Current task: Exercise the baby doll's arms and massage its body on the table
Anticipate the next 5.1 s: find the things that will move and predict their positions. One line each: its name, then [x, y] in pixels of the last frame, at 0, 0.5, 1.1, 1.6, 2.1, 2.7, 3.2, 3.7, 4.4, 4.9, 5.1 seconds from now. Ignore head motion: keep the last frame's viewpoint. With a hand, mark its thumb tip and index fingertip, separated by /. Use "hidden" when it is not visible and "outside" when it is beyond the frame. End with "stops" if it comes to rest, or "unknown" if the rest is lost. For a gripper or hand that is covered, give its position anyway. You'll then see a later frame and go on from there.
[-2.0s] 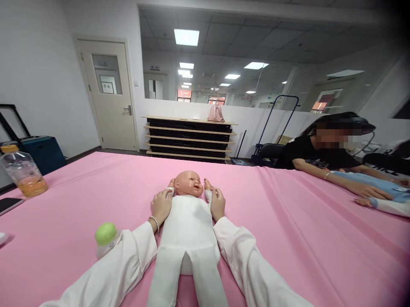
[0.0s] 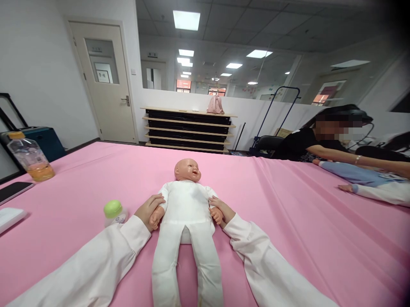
left hand: [158, 206]/[164, 202] [166, 190]/[163, 182] [166, 179]/[168, 177] [166, 179]/[167, 176] [163, 177]/[159, 171] [155, 215]/[161, 201] [148, 224]/[160, 207] [150, 224]/[157, 207] [156, 197]/[153, 193] [165, 181]/[165, 176] [165, 181]/[167, 176]
right hand: [210, 201]/[209, 201] [216, 194]/[227, 185] [211, 180]/[209, 179] [210, 181]/[207, 177] [210, 181]/[220, 173] [216, 212]/[214, 200] [217, 223]/[213, 208] unknown

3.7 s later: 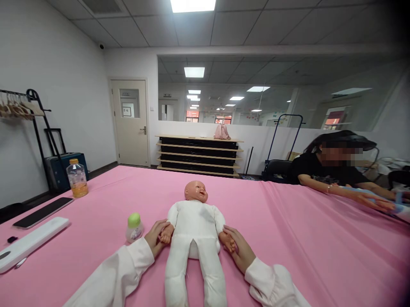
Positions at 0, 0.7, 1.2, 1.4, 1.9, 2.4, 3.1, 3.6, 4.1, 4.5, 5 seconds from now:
left hand: [162, 240]/[169, 224] [168, 214]/[166, 210] [176, 201]/[175, 196] [176, 201]/[177, 196] [176, 202]/[171, 194] [177, 210]/[170, 201] [162, 235]/[169, 219] [176, 195]/[177, 193] [179, 200]/[182, 195] [179, 200]/[181, 194] [178, 199]/[168, 190]

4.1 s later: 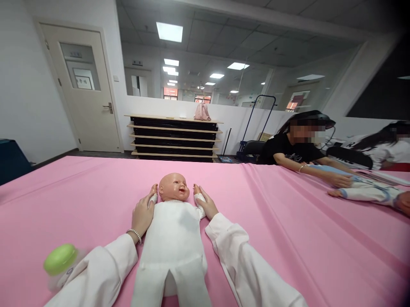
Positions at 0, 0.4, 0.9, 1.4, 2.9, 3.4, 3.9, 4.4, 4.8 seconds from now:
baby doll in white bodysuit: [172, 246] [173, 246] [174, 246] [171, 252] [178, 236] [176, 228] [176, 230] [176, 227] [177, 225]
left hand: [152, 200]/[156, 192] [152, 200]/[155, 191] [149, 202]/[135, 190] [127, 265]/[140, 245] [152, 228]/[153, 211] [152, 192]/[149, 186] stops
right hand: [197, 198]/[198, 185] [198, 198]/[197, 185] [207, 204]/[217, 189] [205, 256]/[200, 243] [200, 212]/[195, 210] [199, 186]/[199, 184] [196, 190]/[197, 185] [194, 187]/[195, 183] [196, 190]/[199, 183]

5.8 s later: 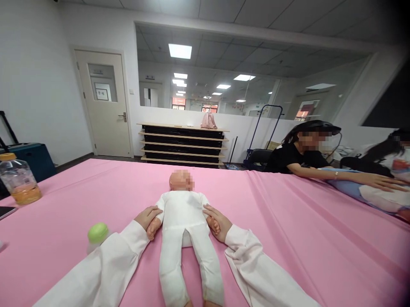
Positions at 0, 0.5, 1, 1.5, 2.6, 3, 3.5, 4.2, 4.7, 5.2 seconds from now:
left hand: [159, 215]/[162, 211] [166, 190]/[166, 183] [161, 189]/[164, 187] [161, 189]/[164, 187] [161, 189]/[164, 187] [161, 189]/[164, 187] [162, 188]/[161, 185] [161, 202]/[144, 188] [149, 247]/[153, 230] [147, 247]/[149, 227]

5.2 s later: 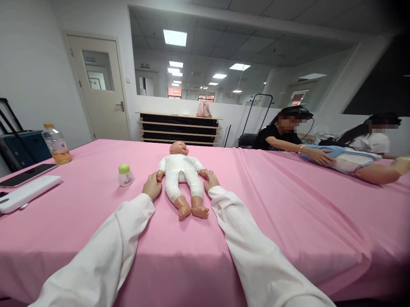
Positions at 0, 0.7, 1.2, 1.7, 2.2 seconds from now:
left hand: [159, 184]/[159, 173] [166, 151]/[157, 146] [167, 152]/[162, 148] [165, 153]/[156, 147] [167, 157]/[163, 151]
right hand: [206, 183]/[203, 170] [204, 166]/[205, 163] [209, 161]/[207, 162] [204, 162]/[207, 155] [196, 158]/[197, 153]

